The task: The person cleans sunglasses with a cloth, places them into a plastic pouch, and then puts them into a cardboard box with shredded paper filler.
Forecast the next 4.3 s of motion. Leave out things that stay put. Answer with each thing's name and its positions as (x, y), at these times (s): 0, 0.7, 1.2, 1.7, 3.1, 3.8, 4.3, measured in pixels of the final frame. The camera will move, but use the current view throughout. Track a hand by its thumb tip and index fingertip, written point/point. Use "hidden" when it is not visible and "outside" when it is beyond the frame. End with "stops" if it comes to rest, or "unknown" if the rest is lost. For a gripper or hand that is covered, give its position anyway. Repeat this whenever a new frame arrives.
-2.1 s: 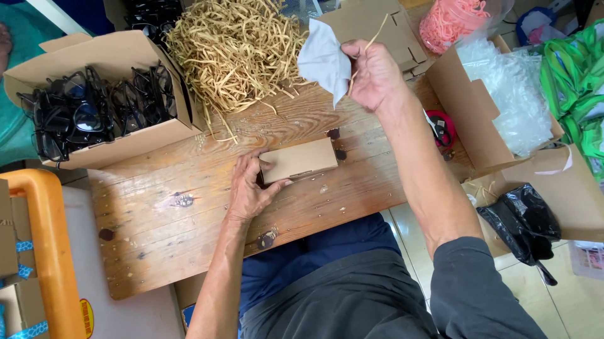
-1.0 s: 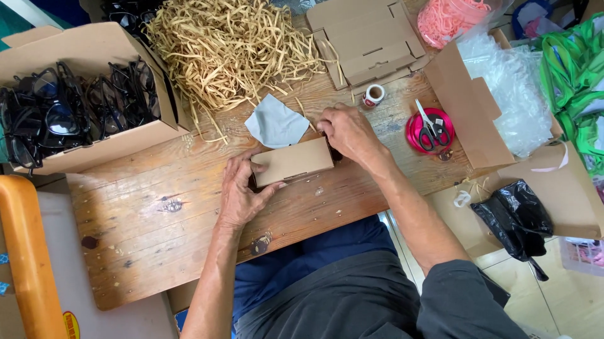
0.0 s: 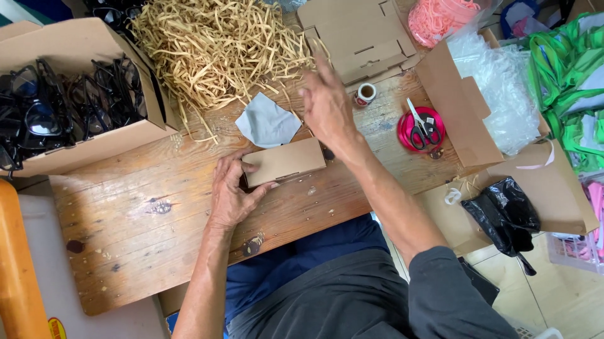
light grey cleaning cloth: (267, 122) (283, 133) (237, 164) (303, 147) (279, 161) (277, 153) (297, 150)
strand of shredded paper: (287, 99) (287, 99) (287, 99) (287, 99) (274, 81) hidden hidden
left hand: (275, 185)/(254, 172) (275, 186)/(242, 155) (252, 174)/(228, 150) (272, 185)/(234, 150) (266, 180)/(251, 162) (266, 183)/(246, 160) (273, 182)/(240, 154)
right hand: (310, 88)/(302, 72) (306, 152)/(307, 151) (226, 226)/(245, 169) (273, 186)/(307, 136) (297, 56)/(286, 64) (245, 172)/(256, 156) (292, 139)/(291, 138)

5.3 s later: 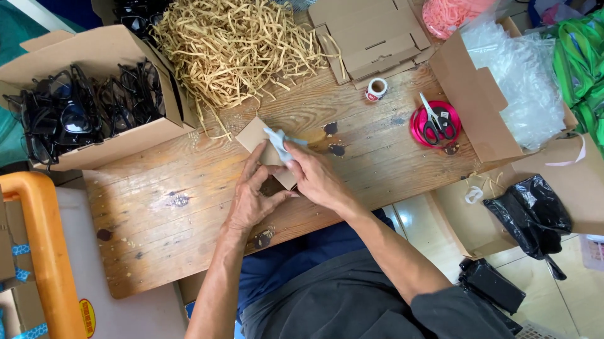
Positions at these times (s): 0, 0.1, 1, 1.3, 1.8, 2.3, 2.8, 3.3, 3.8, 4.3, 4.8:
light grey cleaning cloth: (281, 144) (298, 164) (307, 128) (318, 112) (309, 116) (281, 127) (292, 122) (310, 124) (276, 132) (322, 111) (289, 103)
small brown cardboard box: (270, 153) (270, 152) (277, 134) (286, 137) (285, 133) (278, 122) (275, 124) (284, 151) (305, 139) (296, 148) (293, 151)
left hand: (296, 194)/(283, 169) (300, 193)/(285, 169) (285, 153)/(265, 122) (278, 173)/(273, 134) (278, 169)/(266, 139) (256, 144)/(267, 150) (244, 138)/(258, 148) (279, 179)/(258, 136) (285, 180)/(257, 140) (278, 178)/(269, 150) (267, 176)/(267, 155)
right hand: (289, 165)/(280, 143) (308, 178)/(299, 158) (307, 153)/(312, 129) (286, 145)/(304, 121) (303, 131)/(300, 123) (277, 134)/(279, 136) (283, 142)/(283, 139) (291, 152)/(294, 135) (252, 180)/(259, 148) (319, 130)/(320, 113) (287, 91)/(302, 115)

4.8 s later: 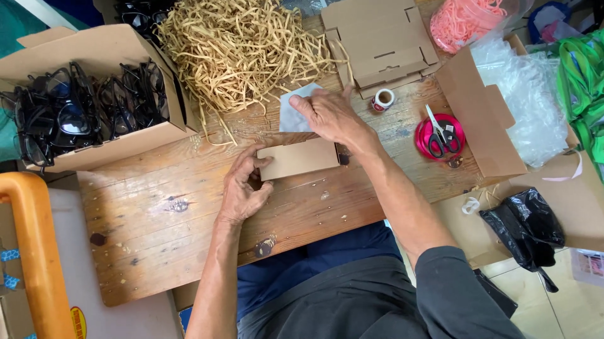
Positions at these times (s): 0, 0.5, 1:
light grey cleaning cloth: (296, 109) (315, 109) (315, 109)
small brown cardboard box: (298, 158) (295, 163) (300, 170)
left hand: (270, 183)/(271, 161) (285, 183)/(273, 166) (307, 205)/(279, 180)
right hand: (295, 98)/(307, 122) (302, 154)/(303, 130) (310, 171)/(318, 151)

